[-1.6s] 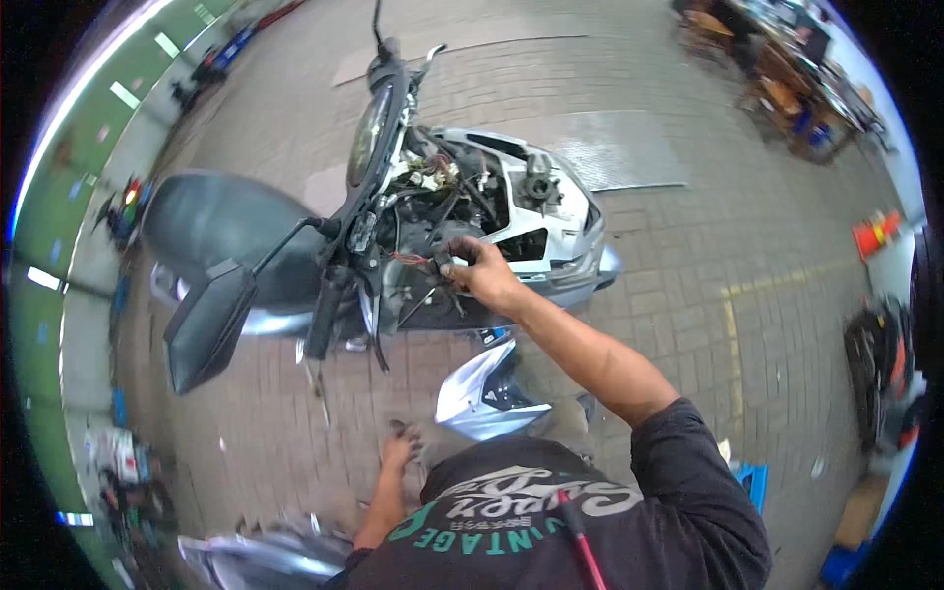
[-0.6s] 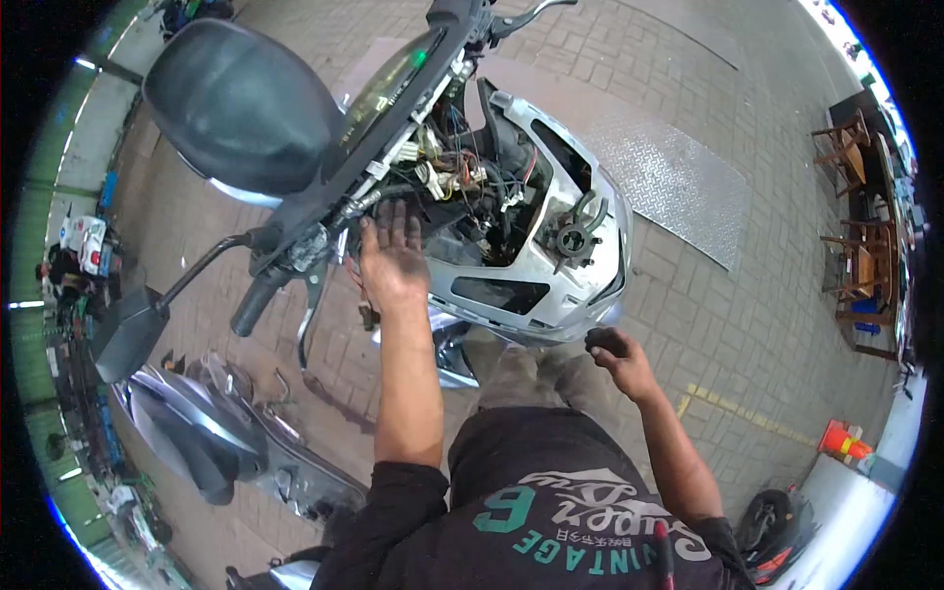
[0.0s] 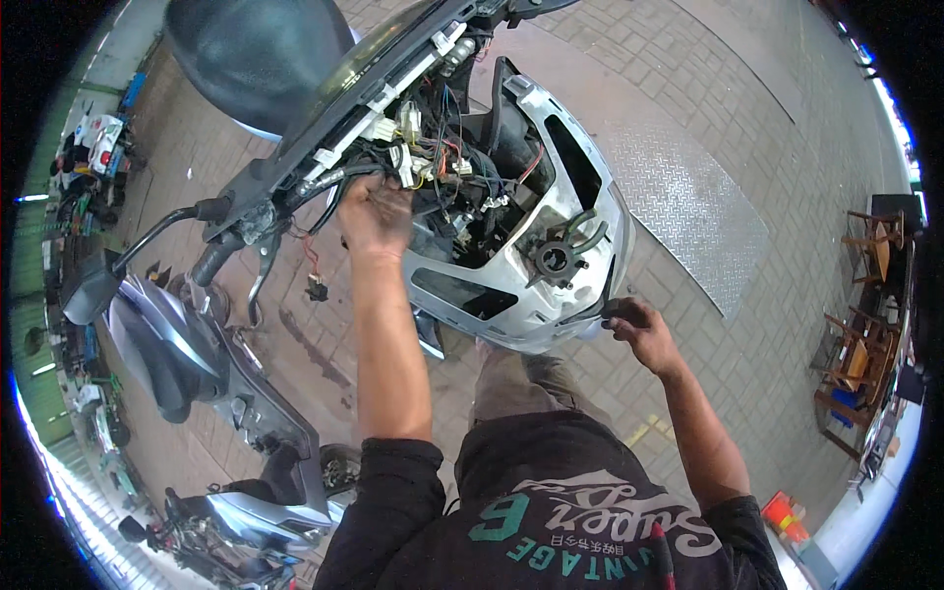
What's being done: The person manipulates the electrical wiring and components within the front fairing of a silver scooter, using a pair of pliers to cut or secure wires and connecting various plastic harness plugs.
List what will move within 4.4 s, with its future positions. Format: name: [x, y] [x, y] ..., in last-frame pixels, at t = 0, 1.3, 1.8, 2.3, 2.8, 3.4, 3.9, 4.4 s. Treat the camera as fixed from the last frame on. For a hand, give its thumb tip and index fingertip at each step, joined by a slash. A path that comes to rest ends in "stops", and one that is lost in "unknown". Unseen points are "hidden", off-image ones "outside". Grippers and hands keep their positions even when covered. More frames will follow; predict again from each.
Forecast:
small black electrical module: [619, 310] [570, 148] [504, 178] hidden hidden hidden hidden hidden
left hand: [370, 176]/[374, 166] [395, 174]/[374, 157] [416, 185]/[385, 159] [491, 295]/[488, 292] [481, 273]/[492, 257] [476, 274]/[486, 268] [483, 256]/[493, 244] [490, 258]/[503, 246]
right hand: [614, 321]/[609, 310] [566, 152]/[561, 138] [512, 198]/[504, 163] [503, 186]/[497, 180] [534, 210]/[507, 170] [519, 206]/[508, 174] [512, 208]/[523, 179] [522, 202]/[518, 178]

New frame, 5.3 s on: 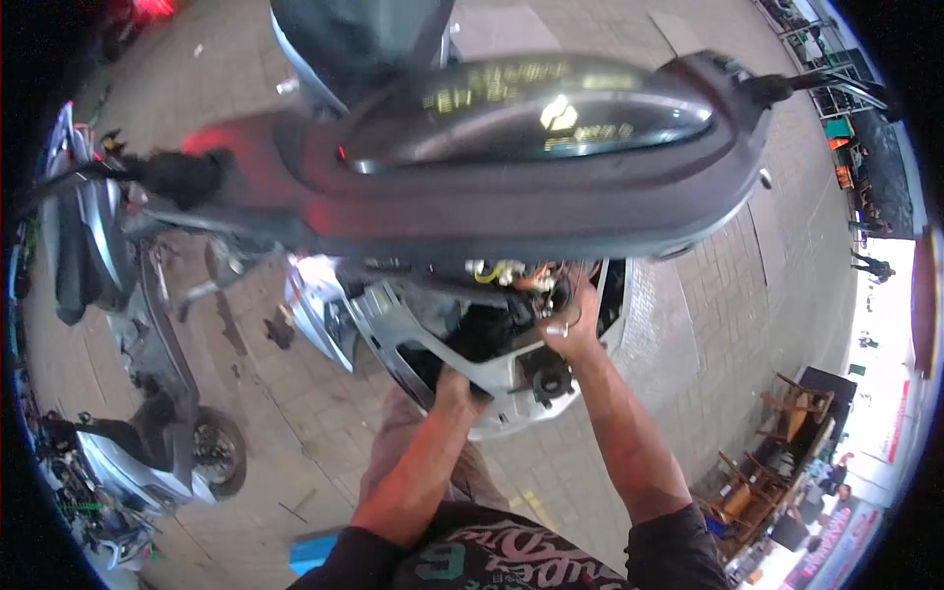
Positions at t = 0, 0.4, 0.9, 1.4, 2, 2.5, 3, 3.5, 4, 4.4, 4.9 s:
left hand: [473, 332]/[487, 321] [467, 341]/[477, 333] [495, 319]/[505, 316] [482, 300]/[495, 299] [492, 293]/[508, 295] [490, 321]/[506, 316] [478, 323]/[489, 305] [468, 314]/[479, 314] [463, 310]/[480, 312] [452, 339]/[463, 336] [462, 346]/[468, 337]
right hand: [535, 305]/[545, 274] [531, 306]/[547, 258] [552, 287]/[559, 254] [558, 269]/[564, 245] [574, 278]/[581, 257] [545, 288]/[553, 258] [529, 280]/[547, 249] [516, 278]/[536, 248] [517, 270]/[535, 248] [522, 278]/[540, 250] [468, 346]/[481, 315]

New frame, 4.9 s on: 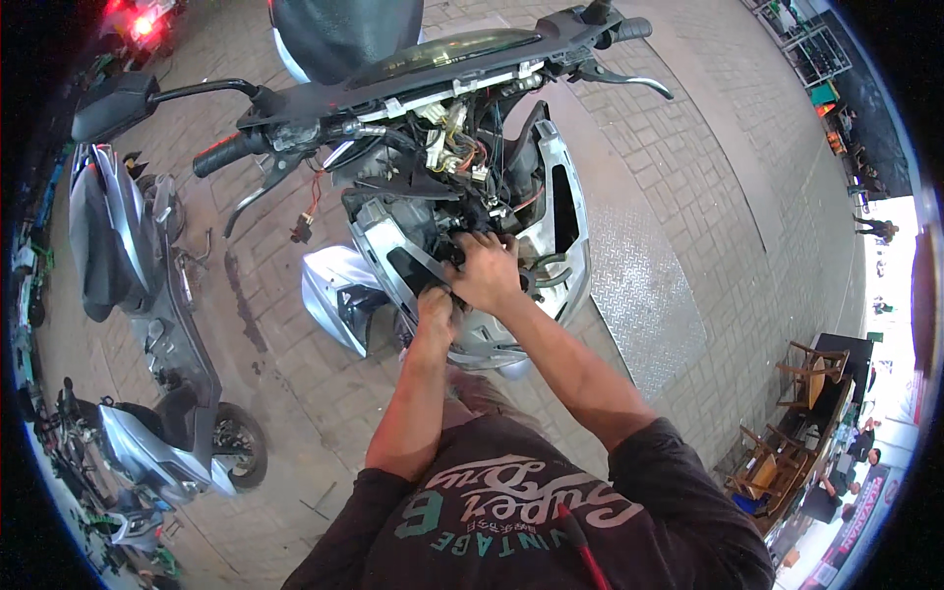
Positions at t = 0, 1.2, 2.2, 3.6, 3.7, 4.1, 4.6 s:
left hand: [452, 282]/[456, 274] [459, 282]/[461, 276] [403, 313]/[404, 305] [397, 333]/[397, 328] [396, 332]/[396, 328] [292, 365]/[300, 354] [359, 431]/[354, 422]
right hand: [450, 265]/[459, 241] [466, 240]/[476, 223] [508, 296]/[511, 284] [425, 332]/[415, 316] [423, 333]/[415, 321] [434, 324]/[434, 316] [449, 346]/[441, 336]

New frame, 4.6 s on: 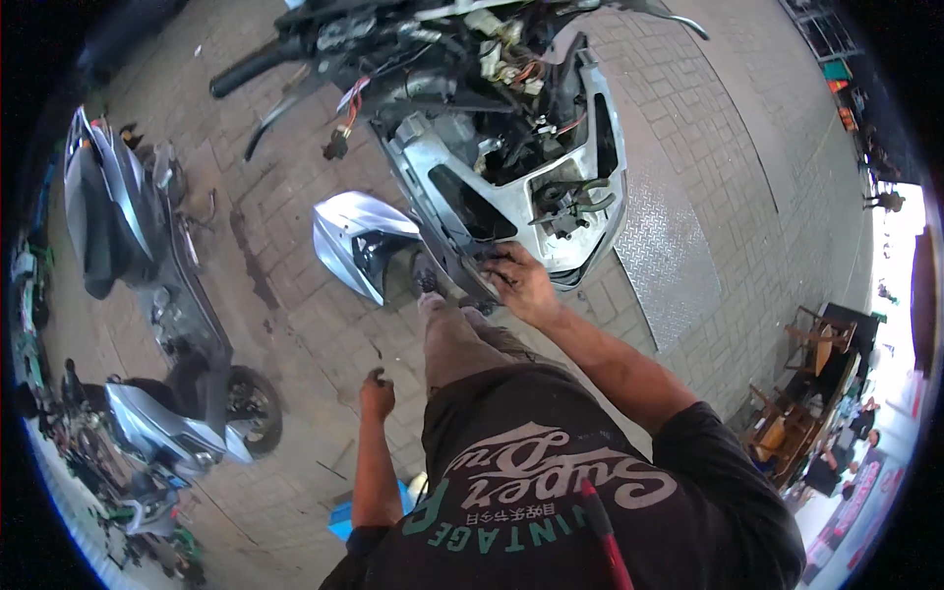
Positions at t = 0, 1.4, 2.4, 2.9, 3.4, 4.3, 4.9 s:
small black electrical module: hidden hidden hidden hidden [509, 173] [475, 195] [478, 205]
left hand: [384, 378]/[379, 369] [510, 221]/[514, 215] [513, 218]/[514, 219] [514, 211]/[523, 212] [514, 194]/[498, 168] [464, 183]/[465, 176] [474, 210]/[486, 196]
right hand: [492, 275]/[484, 265] [523, 242]/[515, 222] [501, 198]/[502, 198] [508, 195]/[504, 196] [536, 184]/[539, 178] [504, 222]/[485, 197] [499, 199]/[500, 177]

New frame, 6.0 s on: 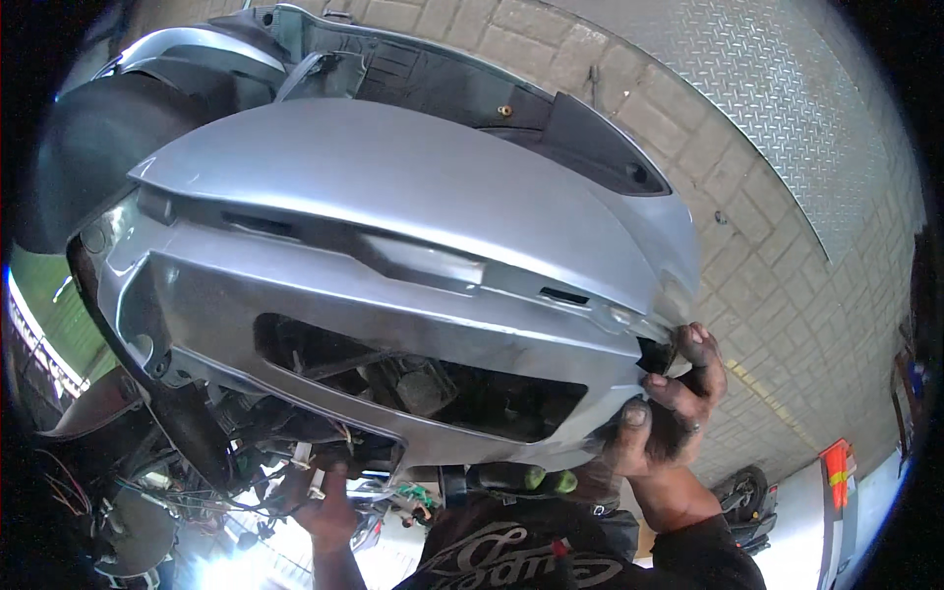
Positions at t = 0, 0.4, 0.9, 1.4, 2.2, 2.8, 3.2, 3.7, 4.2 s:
small black electrical module: hidden hidden hidden hidden hidden [340, 439] [310, 426] [328, 464] [369, 491]
left hand: [333, 469]/[297, 451] [305, 485]/[272, 466] [300, 473]/[263, 457] [307, 485]/[285, 461] [349, 486]/[306, 454] [356, 433]/[352, 421] [334, 419]/[334, 401] [335, 463]/[332, 445] [369, 500]/[359, 488]
right hand: [628, 402]/[645, 380] [638, 418]/[658, 391] [644, 416]/[660, 386] [640, 412]/[655, 396] [655, 408]/[667, 391] [704, 324]/[706, 312] [669, 378]/[675, 372] [704, 379]/[713, 362] [397, 496]/[374, 478]

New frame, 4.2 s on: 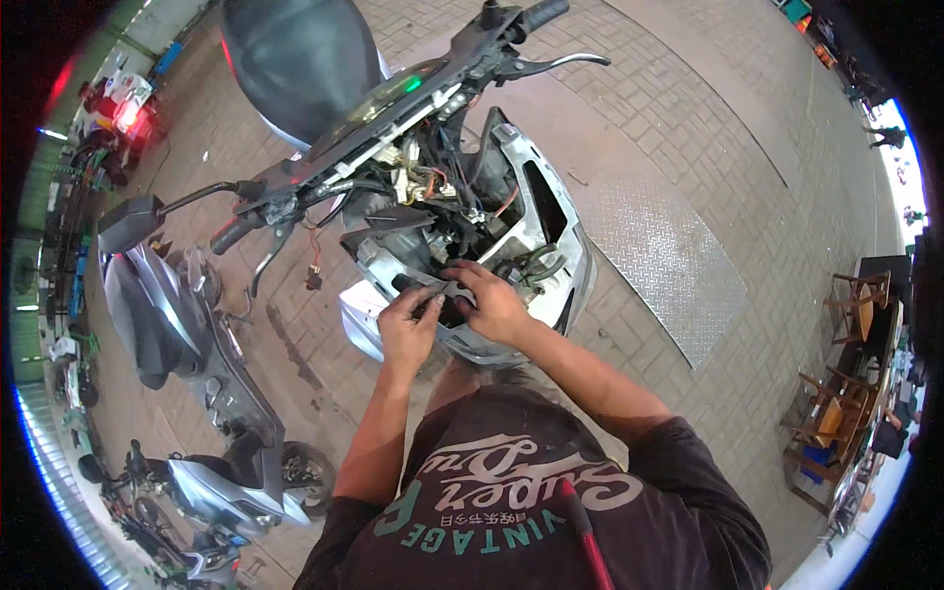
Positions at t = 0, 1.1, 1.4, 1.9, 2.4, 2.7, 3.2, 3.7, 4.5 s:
green and black pliers: [534, 268] [534, 268] [534, 268] [534, 268] [534, 268] [547, 279] [533, 284] [516, 288] [522, 303]
small black electrical module: [438, 294] [451, 267] [469, 268] [465, 241] [458, 246] [456, 244] [486, 243] [501, 257] [507, 271]
left hand: [438, 298]/[433, 289] [443, 270]/[446, 254] [464, 274]/[473, 264] [462, 241]/[470, 241] [459, 242]/[465, 238] [460, 239]/[464, 240] [493, 242]/[496, 243] [504, 263]/[507, 264] [506, 276]/[508, 278]
right hand: [459, 298]/[453, 278] [459, 278]/[459, 277] [469, 276]/[473, 272] [552, 283]/[542, 261] [557, 281]/[550, 272] [569, 299]/[558, 276] [537, 303]/[523, 291] [507, 316]/[516, 324] [514, 318]/[528, 313]

